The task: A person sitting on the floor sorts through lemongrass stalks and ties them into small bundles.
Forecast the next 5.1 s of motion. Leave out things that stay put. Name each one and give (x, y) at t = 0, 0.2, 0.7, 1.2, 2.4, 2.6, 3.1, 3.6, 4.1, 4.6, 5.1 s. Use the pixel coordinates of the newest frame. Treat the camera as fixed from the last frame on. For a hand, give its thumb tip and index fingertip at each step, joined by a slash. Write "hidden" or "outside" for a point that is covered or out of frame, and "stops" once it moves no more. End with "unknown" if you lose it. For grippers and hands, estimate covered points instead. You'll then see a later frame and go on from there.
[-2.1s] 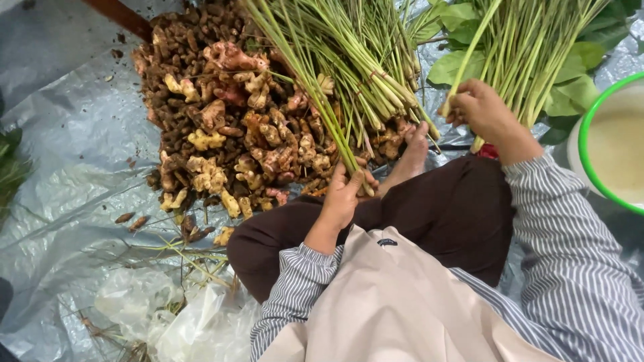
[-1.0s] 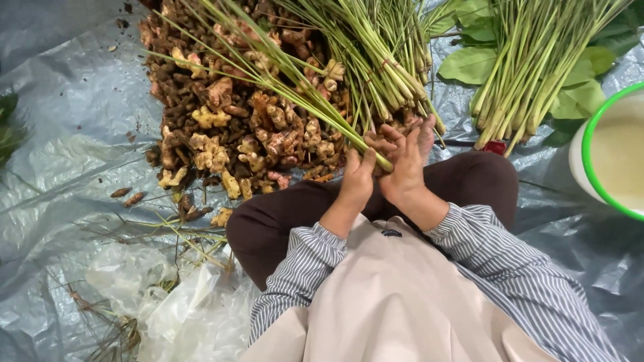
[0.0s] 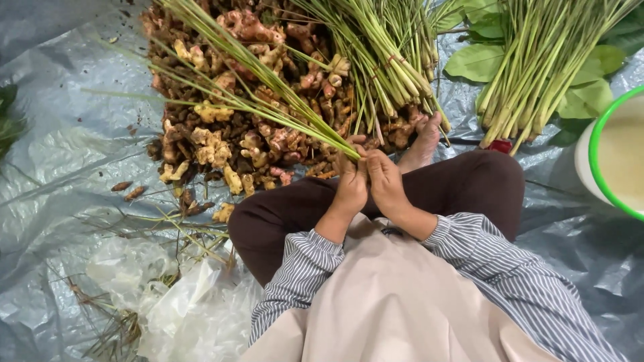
small lemongrass bundle: (274, 101) (281, 94) (234, 160) (229, 171) (268, 153) (273, 158) (240, 207) (250, 175) (275, 185) (264, 172) (251, 208)
left hand: (366, 153)/(368, 154) (367, 154)/(368, 155) (335, 150)/(333, 145) (300, 152)/(301, 152) (330, 169)/(331, 170) (309, 162)/(312, 161) (312, 150)/(314, 150) (286, 151)/(291, 152) (342, 153)/(338, 156) (292, 153)/(295, 153) (332, 156)/(333, 158)
right hand: (372, 155)/(355, 162) (374, 150)/(366, 171) (354, 135)/(355, 150) (365, 131)/(368, 131) (343, 158)/(346, 155) (369, 136)/(368, 136) (353, 172)/(349, 154) (373, 162)/(378, 181) (339, 196)/(336, 195) (383, 142)/(371, 120) (377, 161)/(367, 104)

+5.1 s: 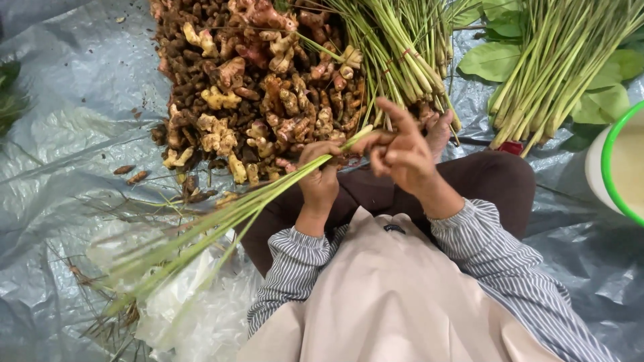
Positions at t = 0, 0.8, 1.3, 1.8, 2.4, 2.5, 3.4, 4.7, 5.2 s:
small lemongrass bundle: (257, 199) (278, 161) (256, 198) (270, 164) (265, 157) (264, 157) (256, 182) (304, 78) (310, 71)
left hand: (342, 149)/(342, 151) (317, 150)/(318, 149) (339, 146)/(341, 148) (317, 137)/(316, 137) (316, 147)/(317, 148) (317, 147)/(318, 149) (343, 144)/(339, 140) (340, 135)/(340, 117) (341, 127)/(345, 116)
right hand: (387, 156)/(380, 97) (406, 126)/(397, 116) (388, 147)/(374, 96) (372, 159)/(372, 135) (432, 115)/(414, 102) (437, 116)/(416, 98) (366, 182)/(354, 154) (349, 169)/(355, 166) (348, 166)/(358, 164)

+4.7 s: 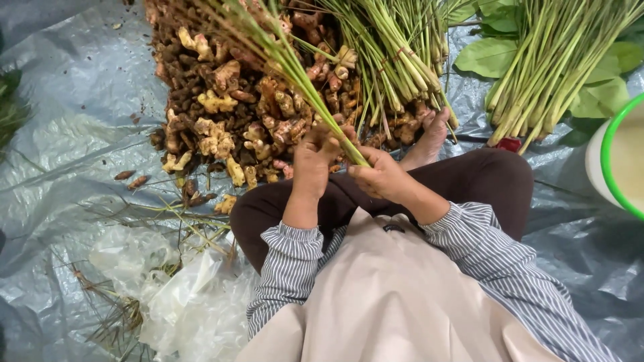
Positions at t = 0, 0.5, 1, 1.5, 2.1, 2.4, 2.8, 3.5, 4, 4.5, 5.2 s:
small lemongrass bundle: (302, 80) (307, 74) (311, 78) (305, 76) (307, 76) (331, 71) (313, 50) (281, 56) (298, 57) (344, 45) (375, 40)
lemongrass bundle tied with red band: (387, 35) (387, 35) (387, 35) (387, 35) (391, 37) (392, 39) (334, 47) (396, 32) (409, 31) (414, 33) (414, 33)
left hand: (338, 137)/(338, 118) (339, 128)/(344, 118) (346, 122)/(352, 120) (342, 124)/(348, 123) (334, 125)/(346, 119) (348, 129)/(344, 121) (360, 95)/(337, 89) (321, 89)/(322, 84) (335, 101)/(339, 98) (374, 85)/(379, 85) (376, 81)/(375, 68)
right hand: (349, 170)/(354, 167) (348, 167)/(357, 165) (349, 166)/(354, 162) (349, 164)/(350, 157) (405, 73)/(410, 59) (412, 74)/(417, 68) (365, 105)/(360, 102) (398, 68)/(408, 55) (400, 85)/(414, 77) (368, 102)/(371, 105) (379, 90)/(381, 67)

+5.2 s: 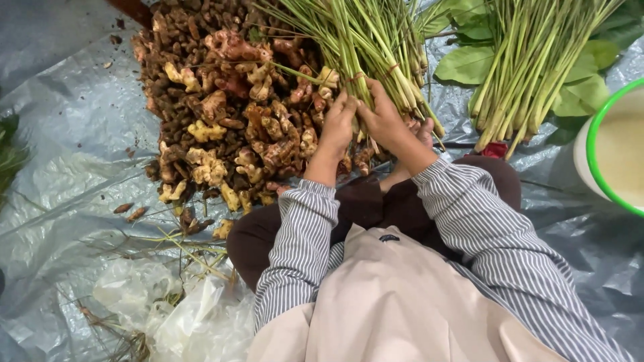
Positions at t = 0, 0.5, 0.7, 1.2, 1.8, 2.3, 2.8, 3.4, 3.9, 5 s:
small lemongrass bundle: hidden hidden hidden hidden (524, 64) (463, 75) (412, 86) (404, 82) (393, 88) (341, 92)
left hand: (352, 97)/(352, 84) (352, 94)/(355, 84) (359, 107)/(360, 99) (314, 150)/(312, 136) (326, 165)/(327, 151) (393, 150)/(401, 139) (385, 155)/(386, 152) (390, 170)/(383, 169) (397, 159)/(400, 159) (367, 154)/(376, 144)
right hand: (356, 104)/(356, 83) (384, 92)/(384, 62) (380, 97)/(388, 69) (507, 92)/(514, 93) (500, 98)/(500, 103) (431, 115)/(433, 111) (390, 135)/(397, 136) (387, 136)/(394, 133) (386, 142)/(385, 128) (503, 106)/(502, 95)

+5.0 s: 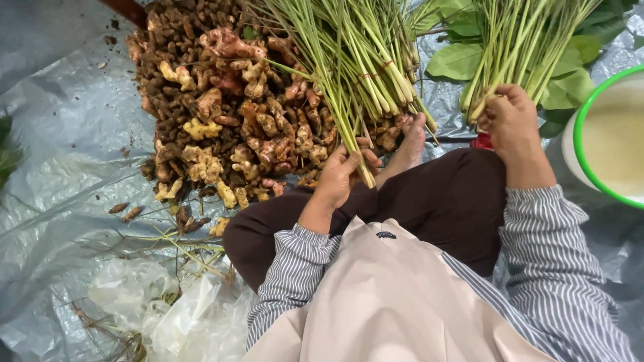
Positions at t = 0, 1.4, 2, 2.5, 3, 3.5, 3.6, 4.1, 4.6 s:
small lemongrass bundle: (330, 90) (266, 111) (251, 123) (214, 159) (213, 170) (223, 163) (224, 165) (228, 164) (231, 163)
left hand: (358, 151)/(367, 141) (353, 151)/(349, 145) (342, 147)/(341, 145) (281, 154)/(289, 152) (268, 161)/(274, 160) (268, 164)/(275, 164) (267, 163)/(275, 160) (268, 165)/(276, 162) (272, 166)/(279, 164)
right hand: (491, 100)/(489, 89) (393, 124)/(351, 130) (352, 141)/(350, 146) (341, 117)/(327, 134) (343, 168)/(340, 168) (342, 160)/(344, 158) (344, 155)/(343, 154) (342, 158)/(344, 157) (339, 143)/(341, 145)

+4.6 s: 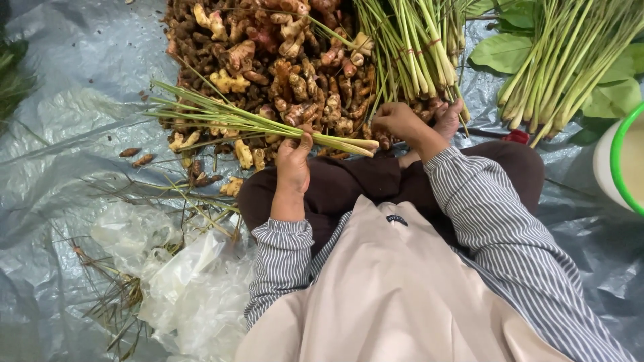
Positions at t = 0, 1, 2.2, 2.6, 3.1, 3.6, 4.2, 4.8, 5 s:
small lemongrass bundle: (264, 125) (294, 124) (264, 149) (258, 141) (260, 150) (266, 143) (258, 154) (272, 145) (245, 151)
left hand: (306, 135)/(312, 134) (336, 142)/(340, 141) (309, 132)/(312, 130) (316, 137)/(321, 137) (329, 130)/(332, 129) (317, 140)/(322, 139) (334, 130)/(336, 129) (321, 138)/(326, 134) (330, 139)/(335, 139)
right hand: (373, 123)/(375, 124) (358, 145)/(360, 133) (353, 162)/(354, 169) (417, 121)/(398, 91) (366, 182)/(356, 171) (443, 117)/(408, 92) (378, 177)/(377, 147) (459, 117)/(430, 85) (461, 117)/(439, 73)

